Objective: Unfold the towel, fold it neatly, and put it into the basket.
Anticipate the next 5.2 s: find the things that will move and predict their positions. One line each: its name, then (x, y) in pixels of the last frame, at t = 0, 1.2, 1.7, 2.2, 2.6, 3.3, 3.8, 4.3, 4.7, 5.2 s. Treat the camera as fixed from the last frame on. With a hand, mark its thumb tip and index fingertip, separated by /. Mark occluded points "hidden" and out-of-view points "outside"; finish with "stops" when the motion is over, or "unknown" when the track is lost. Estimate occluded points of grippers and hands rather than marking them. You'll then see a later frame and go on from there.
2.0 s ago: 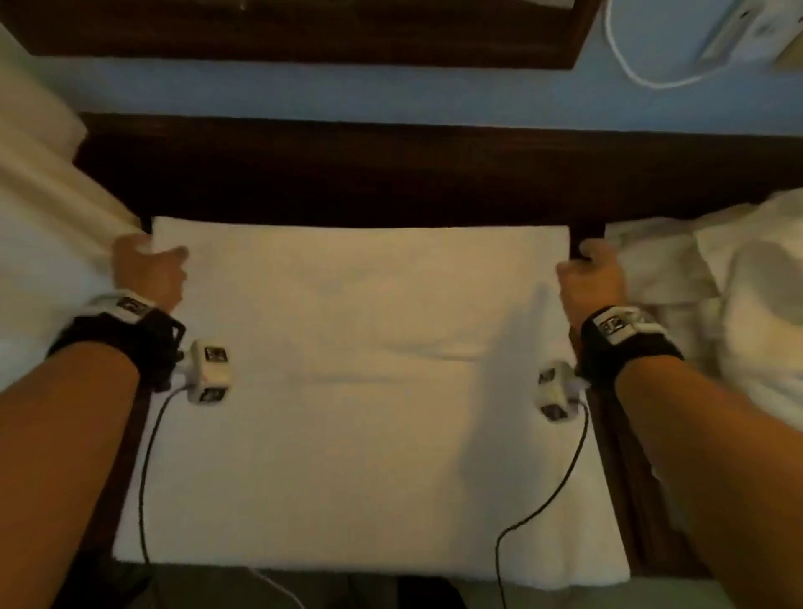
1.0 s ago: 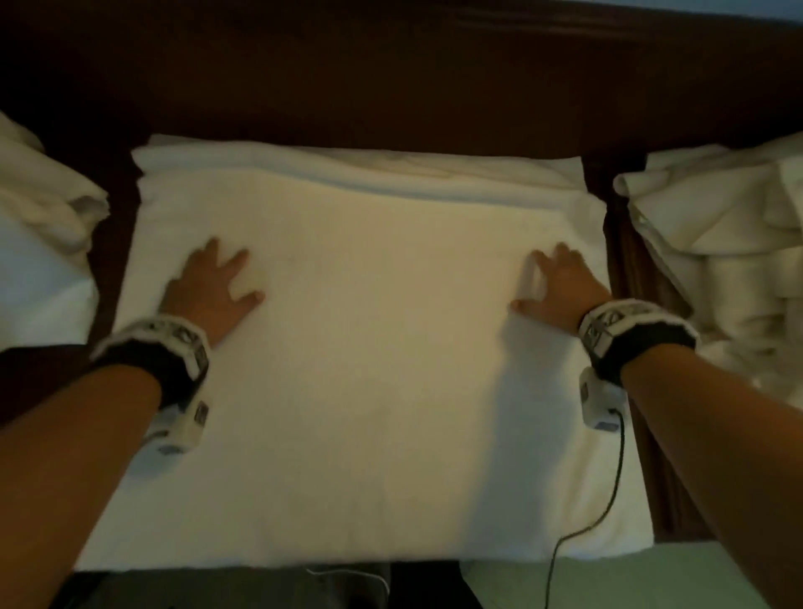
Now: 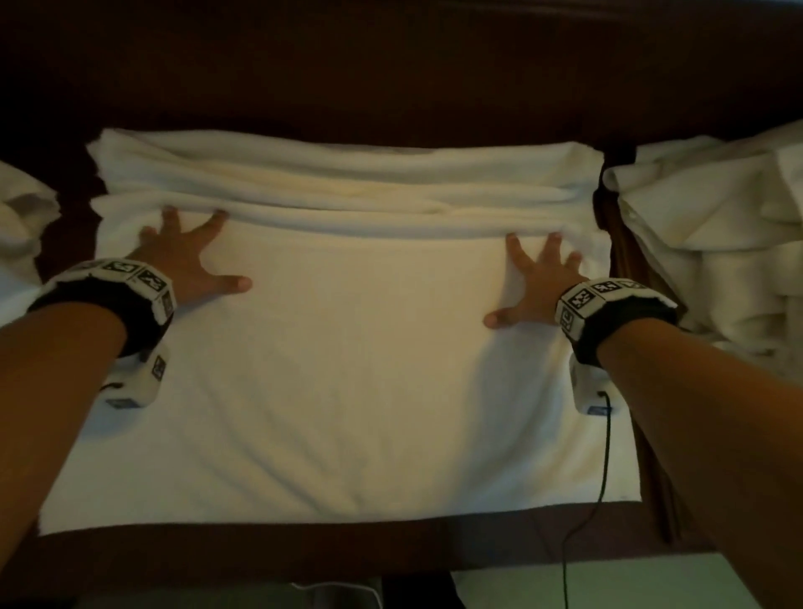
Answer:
white hotel towel with gold lettering: (351, 326) (346, 387) (344, 415) (344, 429) (358, 345) (350, 335) (339, 396) (322, 380) (323, 383) (334, 436)
left hand: (252, 283)/(218, 210) (132, 606)/(171, 526) outside/(144, 572) (55, 533)/(87, 528) (85, 366)/(110, 369) (220, 478)/(184, 413) (287, 513)/(273, 433) (240, 512)/(217, 442) (248, 506)/(214, 433) (247, 552)/(221, 464)
right hand: (488, 325)/(514, 237) outside/(530, 528) (607, 592)/(588, 569) (630, 493)/(613, 486) (596, 334)/(579, 338) (477, 425)/(502, 364) (358, 517)/(375, 435) (384, 496)/(397, 420) (490, 432)/(517, 373) (491, 496)/(508, 439)

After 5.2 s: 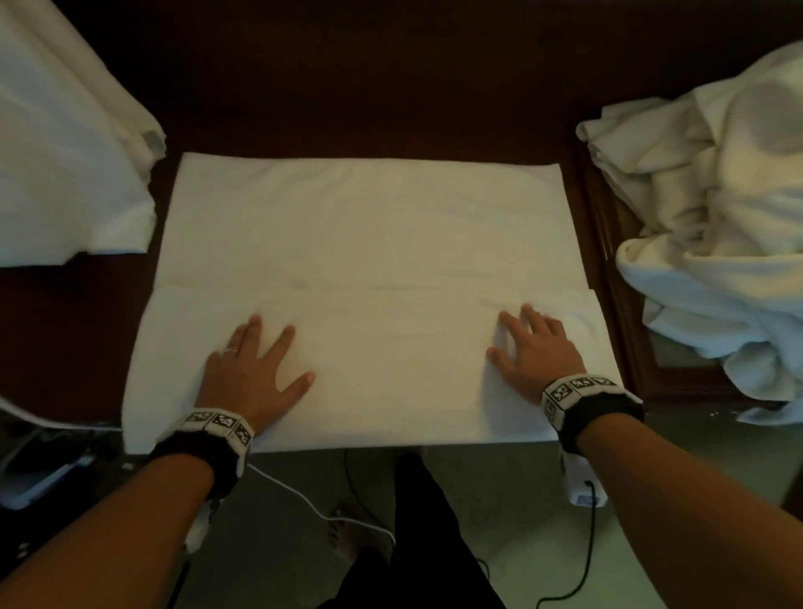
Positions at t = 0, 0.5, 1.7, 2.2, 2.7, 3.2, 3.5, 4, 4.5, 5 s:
white hotel towel with gold lettering: (373, 301) (384, 302) (394, 277) (380, 326) (374, 312) (378, 248) (378, 255) (381, 252) (380, 257) (355, 256)
left hand: (311, 373)/(287, 325) (301, 236)/(290, 225) (271, 169)/(257, 162) (252, 378)/(256, 357) (290, 355)/(319, 306) (297, 306)/(320, 268) (300, 328)/(316, 287) (242, 335)/(249, 302) (251, 361)/(278, 319) (305, 317)/(300, 276)
right hand: (492, 348)/(504, 314) (504, 230)/(498, 216) (545, 176)/(544, 166) (565, 394)/(564, 373) (525, 363)/(510, 317) (540, 312)/(498, 268) (515, 313)/(489, 265) (407, 319)/(374, 278) (422, 327)/(379, 296) (511, 303)/(490, 267)

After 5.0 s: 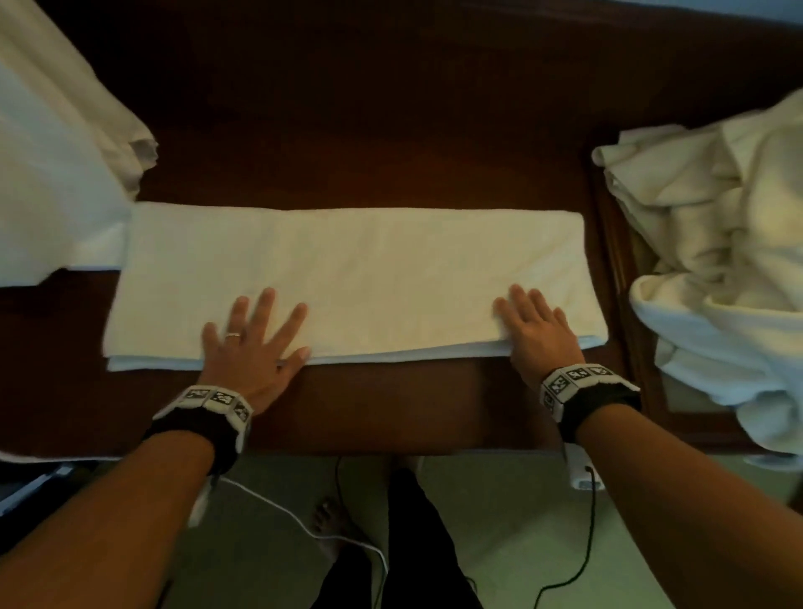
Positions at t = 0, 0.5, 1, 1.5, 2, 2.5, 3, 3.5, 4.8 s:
white hotel towel with gold lettering: (356, 284) (349, 287) (348, 286) (476, 233) (456, 244) (497, 258) (499, 256) (495, 269) (500, 274)
left hand: (301, 349)/(297, 304) (399, 339)/(386, 288) (410, 338)/(385, 291) (390, 301)/(371, 272) (343, 252)/(332, 241) (438, 326)/(450, 288) (419, 294)/(434, 275) (408, 350)/(414, 333) (461, 286)/(443, 269)
right hand: (519, 338)/(499, 298) (570, 318)/(577, 314) (548, 310)/(571, 302) (666, 120)/(676, 97) (442, 291)/(435, 273) (533, 320)/(536, 294) (553, 317)/(548, 298) (553, 374)/(556, 351) (528, 294)/(542, 287)

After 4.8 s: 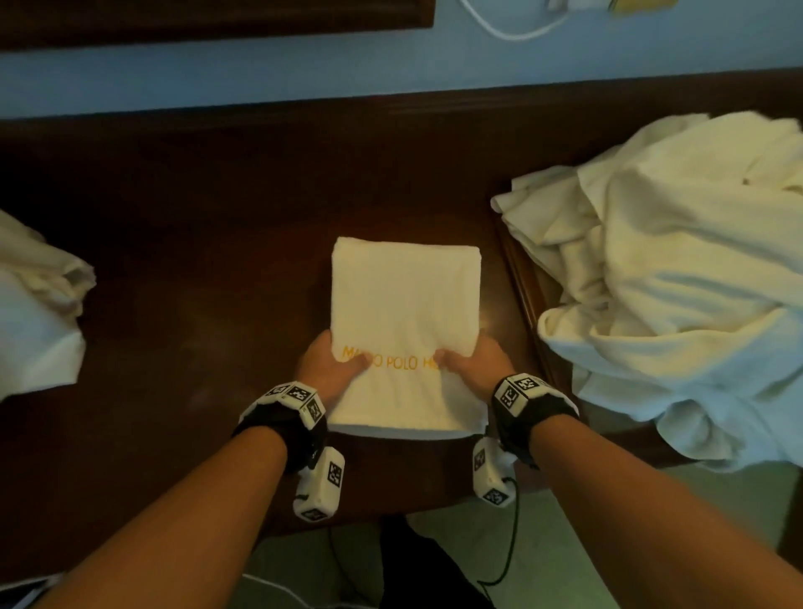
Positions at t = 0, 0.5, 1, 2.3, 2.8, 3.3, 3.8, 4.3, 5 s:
white hotel towel with gold lettering: (405, 337) (409, 400) outside outside outside outside outside outside outside
left hand: (368, 355)/(352, 341) (360, 377)/(330, 343) outside/(743, 368) outside outside outside outside outside outside
right hand: (429, 352)/(452, 339) (455, 386)/(495, 350) outside outside outside outside outside outside outside

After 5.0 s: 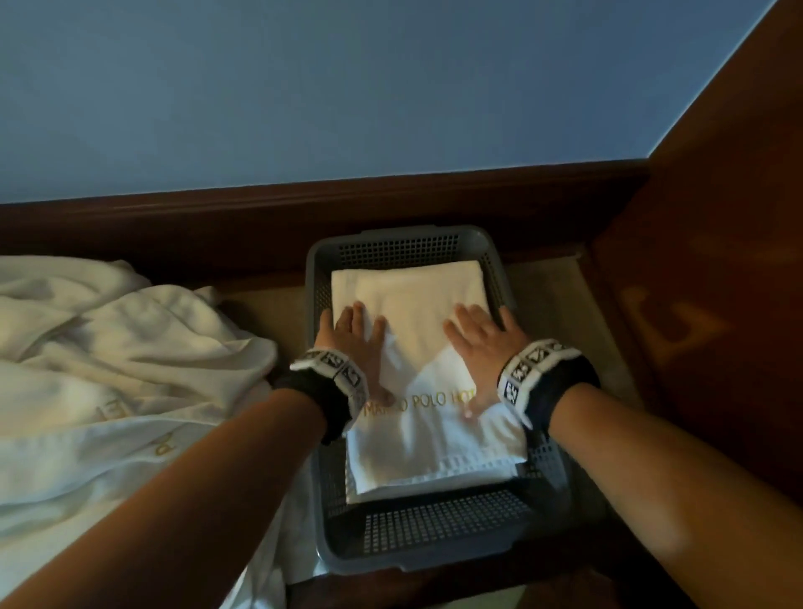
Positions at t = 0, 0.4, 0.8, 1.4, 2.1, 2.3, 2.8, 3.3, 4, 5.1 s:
white hotel towel with gold lettering: (420, 374) (397, 360) stops
white hotel towel with gold lettering: (132, 402) (132, 402) (129, 453) (99, 472) outside outside hidden hidden hidden hidden
left hand: (399, 401)/(381, 311) (396, 457)/(375, 411) (94, 355)/(92, 327) outside unknown
right hand: (465, 415)/(451, 319) (457, 444)/(462, 381) (242, 376)/(258, 358) (133, 380)/(133, 388) unknown

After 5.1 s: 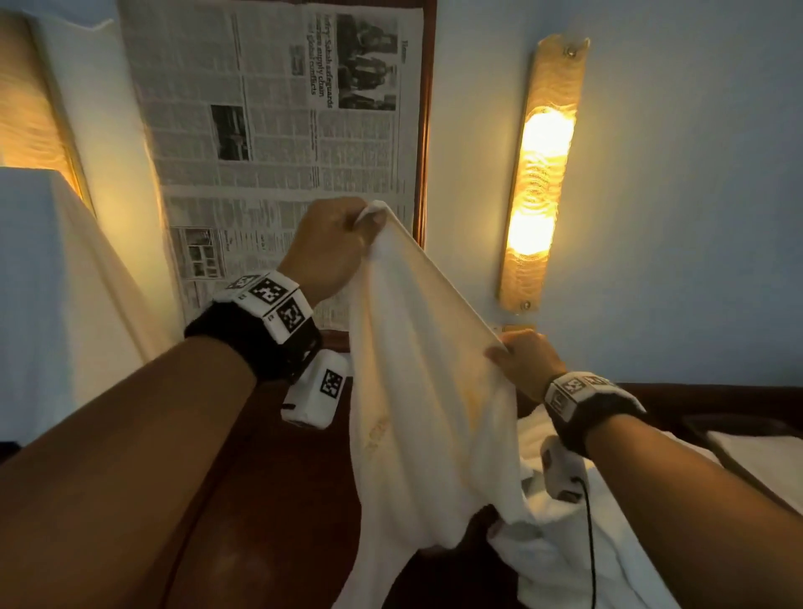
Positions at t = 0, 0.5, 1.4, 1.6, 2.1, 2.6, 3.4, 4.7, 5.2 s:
white hotel towel with gold lettering: (424, 414) (528, 412) (615, 428) (621, 433) (575, 452) (547, 449) (512, 456) (646, 496) (566, 526)
left hand: (379, 210)/(379, 243) (521, 227)/(525, 252) (593, 230)/(574, 269) (604, 241)/(590, 271) (553, 234)/(541, 273) (514, 226)/(507, 268) (547, 251)/(551, 270) unknown
right hand: (490, 346)/(498, 366) (533, 228)/(537, 233) (612, 243)/(594, 247) (604, 232)/(617, 253) (586, 327)/(598, 346) (587, 337)/(603, 362) (567, 250)/(589, 272) (735, 261)/(759, 280) (763, 358)/(755, 363)

